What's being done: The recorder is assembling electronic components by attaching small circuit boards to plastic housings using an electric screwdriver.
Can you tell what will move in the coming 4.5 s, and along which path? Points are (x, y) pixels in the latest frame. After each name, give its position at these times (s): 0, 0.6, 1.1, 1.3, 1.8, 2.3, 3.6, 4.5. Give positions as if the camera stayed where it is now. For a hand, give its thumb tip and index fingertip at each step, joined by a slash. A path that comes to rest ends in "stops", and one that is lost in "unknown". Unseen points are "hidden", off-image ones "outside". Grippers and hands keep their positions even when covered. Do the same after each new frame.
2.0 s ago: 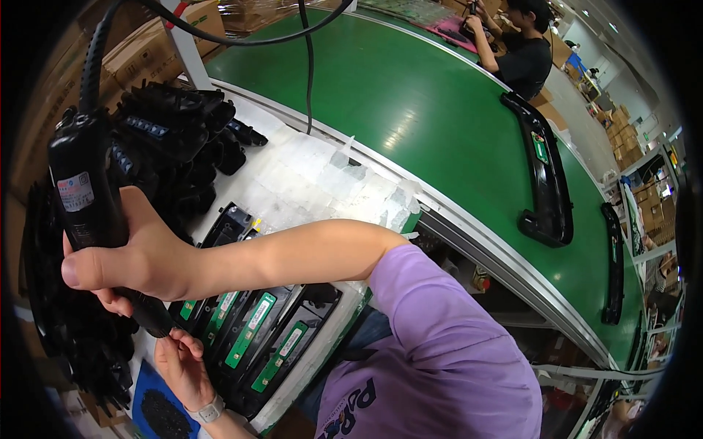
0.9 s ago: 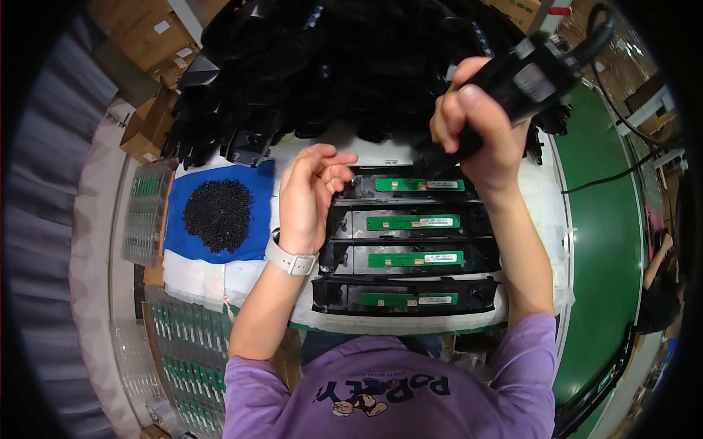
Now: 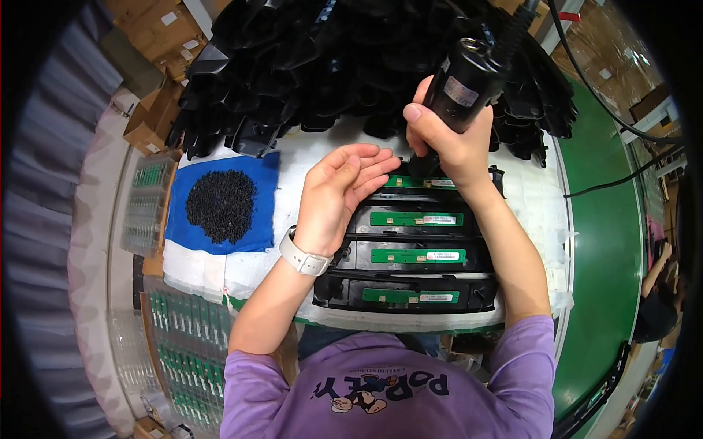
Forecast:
black electric screwdriver: (456, 99) (444, 103) (517, 130) (512, 130) (540, 126) (538, 124) (437, 96) (523, 146)
small black screw: hidden hidden hidden hidden (406, 186) (413, 201) hidden hidden
left hand: (357, 154)/(377, 148) (356, 153)/(382, 159) (375, 158)/(412, 165) (381, 167)/(411, 176) (404, 192)/(413, 192) (408, 208)/(410, 198) (222, 202)/(218, 202) (359, 216)/(365, 200)
right hand: (409, 105)/(420, 111) (395, 116)/(407, 119) (555, 118)/(508, 79) (552, 116)/(506, 79) (589, 105)/(548, 70) (568, 96)/(531, 73) (385, 108)/(389, 105) (585, 133)/(542, 82)

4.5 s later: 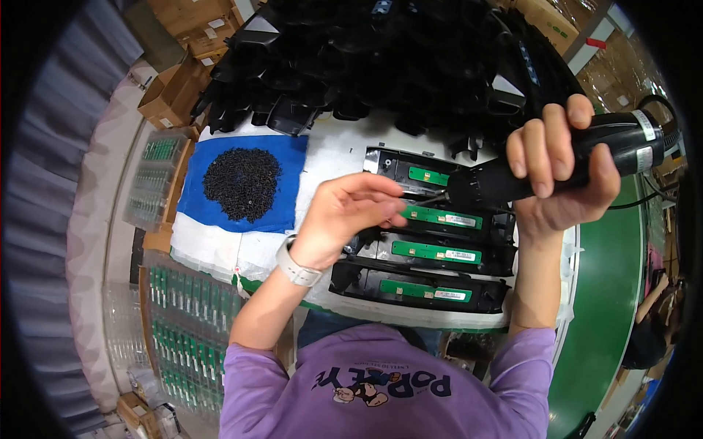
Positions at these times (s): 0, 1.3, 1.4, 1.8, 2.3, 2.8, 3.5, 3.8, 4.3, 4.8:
black electric screwdriver: (560, 159) (574, 144) (575, 145) (563, 144) (561, 146) (608, 212) (587, 209) (577, 183) (555, 176) (540, 166)
small black screw: hidden hidden hidden hidden hidden (454, 215) (449, 229) (457, 222) hidden hidden
left hand: (391, 206)/(398, 192) (243, 169)/(237, 168) (241, 166)/(237, 165) (242, 166)/(240, 163) (271, 161)/(272, 159) (445, 211)/(451, 216) (444, 236)/(443, 224) (418, 221)/(436, 212) (408, 224)/(431, 217) (404, 222)/(427, 219)
right hand: (611, 156)/(582, 107) (549, 136)/(542, 122) (549, 136)/(540, 123) (531, 140)/(530, 131) (529, 139)/(531, 137) (654, 227)/(636, 177) (620, 202)/(591, 159) (566, 180)/(547, 154) (518, 184)/(515, 160) (490, 173)/(496, 175)

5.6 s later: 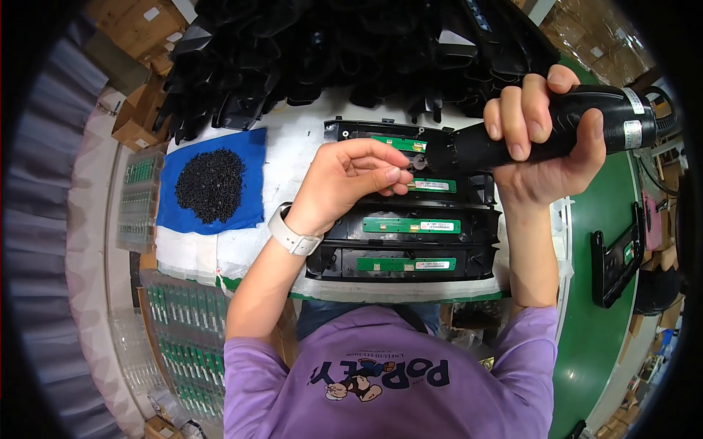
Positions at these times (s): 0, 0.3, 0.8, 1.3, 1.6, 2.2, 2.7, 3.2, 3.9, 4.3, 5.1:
black electric screwdriver: (549, 128) (542, 128) (474, 98) (445, 94) (440, 98) (529, 159) (524, 182) (497, 150) (406, 95) (386, 97) (405, 106)
small black screw: hidden hidden hidden hidden hidden (372, 195) (378, 204) (346, 220) hidden hidden hidden
left hand: (398, 174)/(406, 163) (400, 180)/(406, 168) (238, 161)/(216, 156) (205, 178)/(199, 180) (230, 171)/(228, 168) (367, 193)/(372, 188) (370, 204)/(375, 200) (378, 223)/(379, 214) (308, 188)/(309, 178) (310, 182)/(312, 174) (318, 185)/(323, 178)
right hand: (605, 118)/(562, 69) (596, 104)/(555, 70) (428, 100)/(419, 97) (389, 119)/(398, 109) (380, 126)/(390, 111) (624, 163)/(579, 97) (607, 228)/(564, 141) (569, 116)/(519, 75) (359, 107)/(358, 98) (325, 138)/(342, 118) (341, 144)/(340, 110)

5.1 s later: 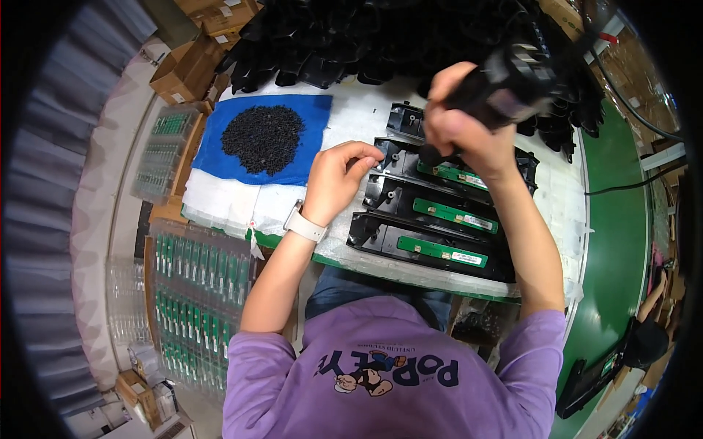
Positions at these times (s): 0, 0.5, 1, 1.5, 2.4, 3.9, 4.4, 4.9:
black electric screwdriver: (492, 99) (563, 172) (561, 170) (593, 159) (575, 148) (592, 191) (591, 187) (571, 179)
small black screw: hidden (422, 207) (422, 225) hidden hidden hidden hidden hidden
small black screw: hidden hidden hidden hidden hidden (470, 212) (488, 210) hidden
left hand: (374, 160)/(379, 155) (412, 207)/(426, 195) (413, 217)/(424, 195) (263, 126)/(255, 129) (264, 122)/(258, 122) (463, 216)/(463, 206) (444, 206)/(441, 202) (441, 234)/(440, 224)
right hand: (436, 114)/(433, 89) (630, 176)/(594, 125) (628, 157)/(598, 114) (582, 144)/(571, 126) (540, 142)/(544, 138) (632, 192)/(610, 152) (599, 191)/(569, 151) (517, 188)/(523, 177)

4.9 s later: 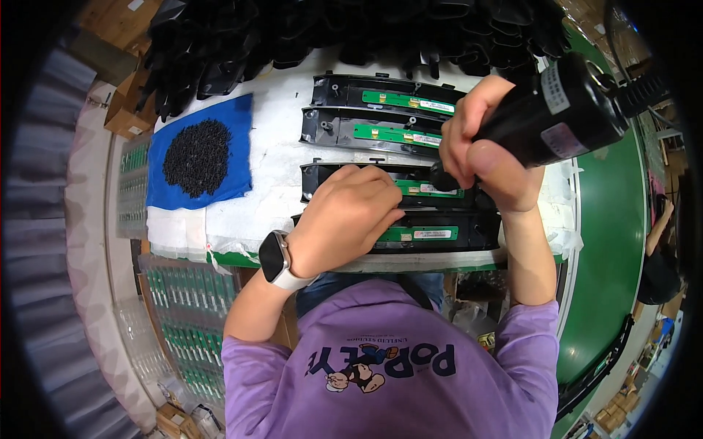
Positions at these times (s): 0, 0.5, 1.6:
black electric screwdriver: (538, 123) (524, 125) (519, 113)
left hand: (396, 214)/(392, 203) (404, 203)/(386, 200) (255, 134)/(229, 115)
right hand: (461, 150)/(469, 132) (439, 163)/(450, 125) (484, 107)/(459, 78)

